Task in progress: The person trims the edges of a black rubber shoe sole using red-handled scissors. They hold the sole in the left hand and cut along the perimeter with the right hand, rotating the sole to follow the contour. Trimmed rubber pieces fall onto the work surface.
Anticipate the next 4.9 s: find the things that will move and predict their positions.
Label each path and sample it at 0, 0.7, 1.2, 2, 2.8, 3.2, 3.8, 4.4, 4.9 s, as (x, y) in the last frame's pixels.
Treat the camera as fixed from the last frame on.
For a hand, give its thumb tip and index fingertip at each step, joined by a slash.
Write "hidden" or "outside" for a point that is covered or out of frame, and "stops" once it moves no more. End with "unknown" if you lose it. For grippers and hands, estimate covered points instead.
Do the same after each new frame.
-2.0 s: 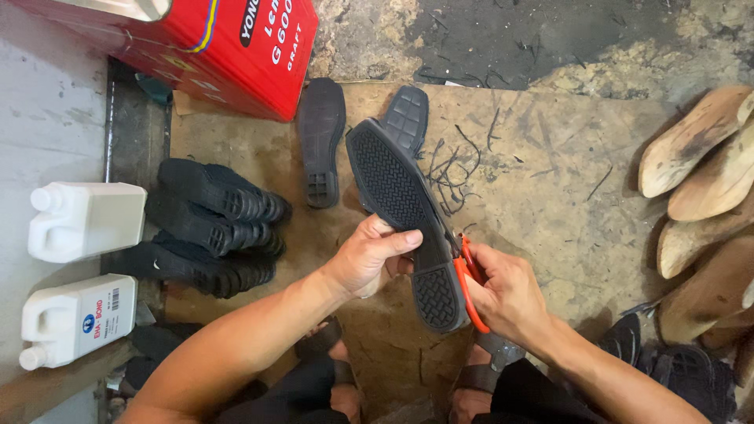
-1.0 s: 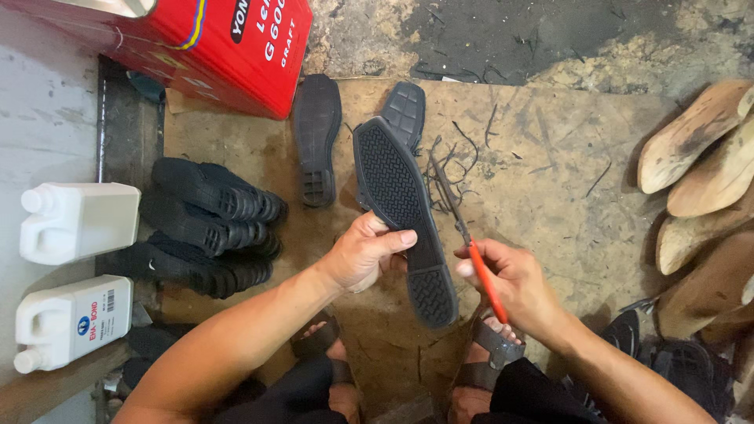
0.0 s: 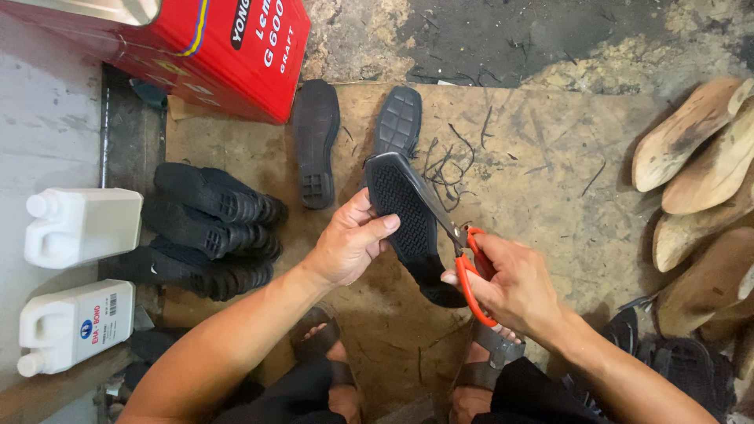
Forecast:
red-handled scissors: (461, 243) (461, 248) (464, 249) (464, 263) (464, 270) (465, 291) (479, 232) (466, 241) (456, 267)
black rubber shoe sole: (410, 226) (407, 232) (397, 233) (373, 247) (368, 250) (364, 269) (420, 250) (369, 184) (344, 196)
left hand: (393, 221)/(402, 194) (393, 233)/(405, 205) (383, 235)/(396, 212) (363, 244)/(384, 227) (355, 251)/(382, 224) (351, 267)/(377, 243) (402, 264)/(418, 224) (390, 224)/(406, 205) (361, 224)/(371, 198)
right hand: (449, 276)/(484, 265) (449, 279)/(477, 271) (455, 285)/(478, 264) (460, 305)/(491, 280) (468, 311)/(491, 279) (477, 327)/(495, 300) (454, 276)/(457, 258) (441, 275)/(446, 255) (439, 311)/(469, 281)

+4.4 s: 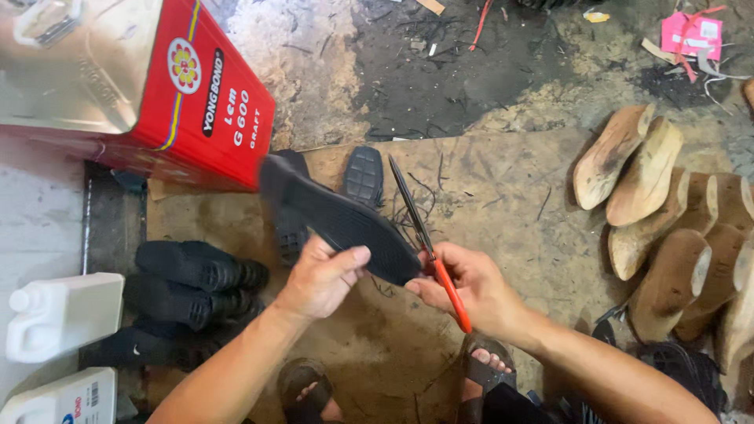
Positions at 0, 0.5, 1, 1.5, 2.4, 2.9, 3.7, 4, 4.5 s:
red-handled scissors: (432, 257) (429, 281) (437, 289) (447, 283) (438, 290) (431, 287) stops
black rubber shoe sole: (342, 220) (320, 232) (335, 237) (330, 229) (340, 235) (357, 254) (374, 274) (381, 282) (395, 296)
left hand: (364, 251)/(375, 233) (338, 254)/(343, 230) (353, 265)/(358, 248) (332, 239)/(340, 219) (338, 253)/(348, 232) (360, 263)/(363, 242) (366, 265)/(371, 243) (375, 271)/(381, 250) (391, 286)/(400, 271)
right hand: (415, 289)/(418, 272) (420, 323)/(443, 293) (429, 330)/(460, 306) (442, 316)/(461, 298) (434, 327)/(455, 310) (425, 326)/(448, 303) (424, 328)/(442, 297) (428, 321)/(442, 308) (430, 311)/(435, 296)

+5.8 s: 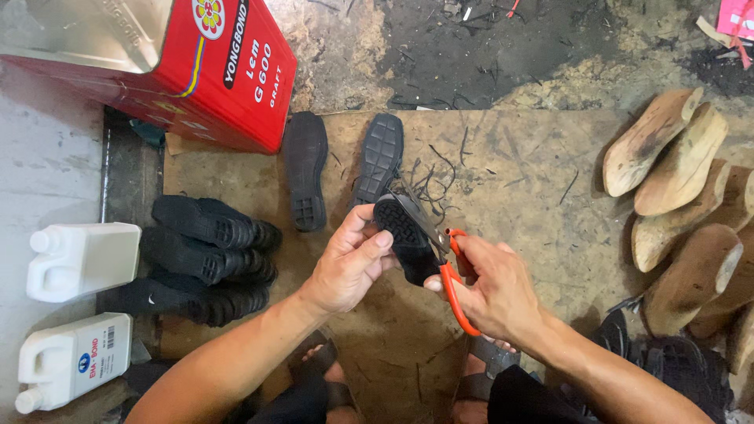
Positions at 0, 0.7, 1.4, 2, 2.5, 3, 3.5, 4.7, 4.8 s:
red-handled scissors: (443, 250) (461, 263) (456, 268) (458, 231) (435, 227) (442, 228) (448, 226) (463, 229) (461, 231)
black rubber shoe sole: (408, 239) (386, 232) (370, 235) (341, 236) (375, 229) (372, 221) (365, 227) (298, 163) (296, 163)
left hand: (384, 237)/(391, 212) (368, 241)/(382, 220) (358, 246)/(376, 223) (316, 171)/(369, 170) (344, 194)/(391, 194) (346, 199)/(393, 204) (353, 195)/(393, 219) (292, 195)/(279, 168) (292, 204)/(288, 182)
right hand: (429, 287)/(457, 261) (457, 302)/(485, 280) (458, 309)/(489, 284) (449, 266)/(483, 252) (432, 259)/(457, 233) (439, 260)/(467, 244) (446, 262)/(471, 234) (461, 257)/(491, 248) (459, 261)/(490, 251)

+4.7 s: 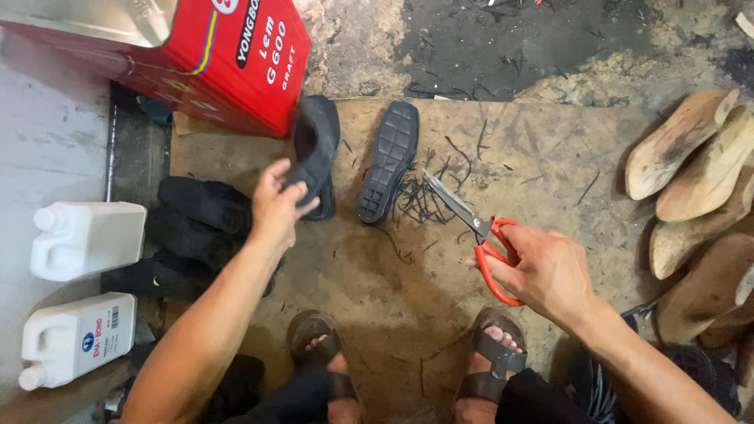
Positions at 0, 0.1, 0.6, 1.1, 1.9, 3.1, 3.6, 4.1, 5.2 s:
red-handled scissors: (482, 230) (478, 232) (476, 233) (472, 231) (478, 231) (472, 264) (471, 251) (463, 262) (465, 259)
black rubber shoe sole: (389, 161) (389, 161) (389, 161) (389, 161) (384, 142) (387, 159) (400, 168) (376, 162) (393, 185)
left hand: (303, 185)/(290, 156) (303, 193)/(299, 171) (312, 186)/(300, 166) (384, 213)/(363, 181) (389, 196)/(399, 176) (380, 230)/(394, 210) (363, 196)/(389, 175) (374, 201)/(381, 180) (391, 215)/(401, 201)
right hand: (478, 259)/(510, 251) (476, 263)/(509, 254) (472, 265)/(502, 253) (466, 261)/(499, 255) (468, 259)/(489, 257) (465, 307)/(502, 286) (465, 288)/(481, 271) (455, 296)/(474, 276) (456, 296)/(472, 268)

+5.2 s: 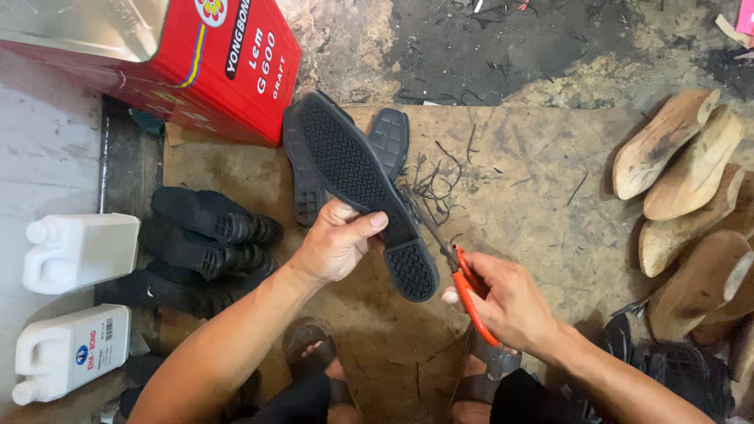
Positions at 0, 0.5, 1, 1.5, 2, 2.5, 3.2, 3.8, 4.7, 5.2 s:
red-handled scissors: (455, 261) (453, 264) (453, 264) (453, 263) (464, 254) (454, 244) (457, 251) (459, 247) (472, 250) (466, 257)
black rubber shoe sole: (368, 194) (375, 200) (370, 195) (397, 221) (402, 215) (397, 219) (398, 223) (403, 234) (376, 226) (380, 236)
left hand: (380, 220)/(390, 206) (390, 220)/(400, 208) (384, 213)/(392, 201) (408, 238)/(424, 231) (407, 241)/(418, 225) (391, 225)/(397, 203) (391, 228)/(398, 209) (397, 240)/(410, 225) (366, 227)/(384, 206) (369, 238)/(389, 220)
right hand: (446, 298)/(462, 271) (444, 300)/(461, 280) (445, 301)/(453, 271) (447, 282)/(448, 269) (456, 295)/(451, 280) (439, 288)/(467, 254) (444, 288)/(478, 277) (446, 284)/(480, 271) (464, 291)/(482, 257) (464, 300)/(493, 276)

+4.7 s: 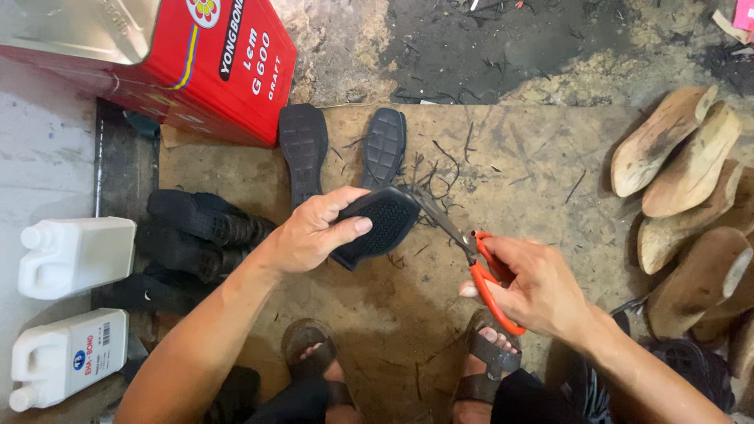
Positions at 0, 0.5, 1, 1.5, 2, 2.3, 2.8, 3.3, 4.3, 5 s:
red-handled scissors: (471, 250) (466, 257) (469, 258) (506, 190) (482, 231) (466, 245) (467, 246) (467, 249) (466, 249) (459, 257)
black rubber shoe sole: (375, 227) (379, 237) (379, 236) (448, 235) (359, 191) (336, 175) (344, 176) (344, 177) (357, 189) (355, 196)
left hand: (365, 228)/(383, 207) (368, 239)/(387, 221) (368, 238)/(390, 219) (422, 272)/(432, 239) (374, 217)/(383, 192) (347, 203)/(350, 179) (354, 204)/(358, 179) (353, 205)/(362, 185) (369, 225)/(380, 204) (359, 206)/(359, 179)
right hand: (463, 292)/(482, 257) (464, 301)/(493, 276) (467, 299)/(494, 279) (474, 235)/(480, 219) (457, 267)/(463, 243) (453, 287)/(482, 256) (453, 293)/(483, 258) (456, 290)/(489, 264) (457, 292)/(481, 260) (455, 297)/(476, 272)

